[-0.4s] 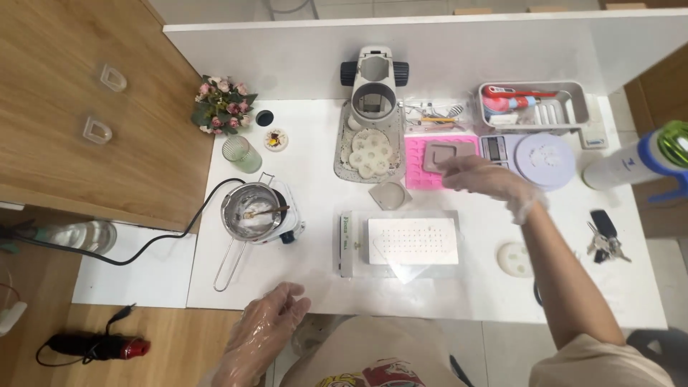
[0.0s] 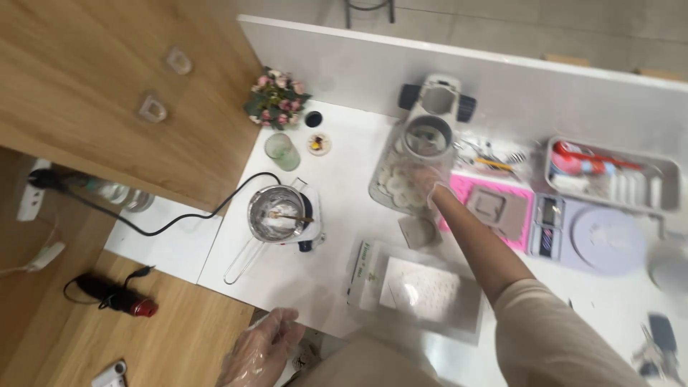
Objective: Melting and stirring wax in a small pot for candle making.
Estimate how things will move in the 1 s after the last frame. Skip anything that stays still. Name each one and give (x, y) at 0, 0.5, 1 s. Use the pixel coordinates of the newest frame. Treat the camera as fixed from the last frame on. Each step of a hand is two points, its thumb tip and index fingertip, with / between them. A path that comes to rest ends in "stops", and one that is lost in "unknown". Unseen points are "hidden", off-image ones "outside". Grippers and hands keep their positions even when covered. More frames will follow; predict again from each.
small round whitish mold: (392, 163) (385, 162) (267, 264)
left hand: (298, 329)/(292, 321) (306, 333)/(297, 325) (268, 300)/(234, 259)
right hand: (403, 166)/(410, 154) (381, 172)/(383, 160) (293, 274)/(267, 242)

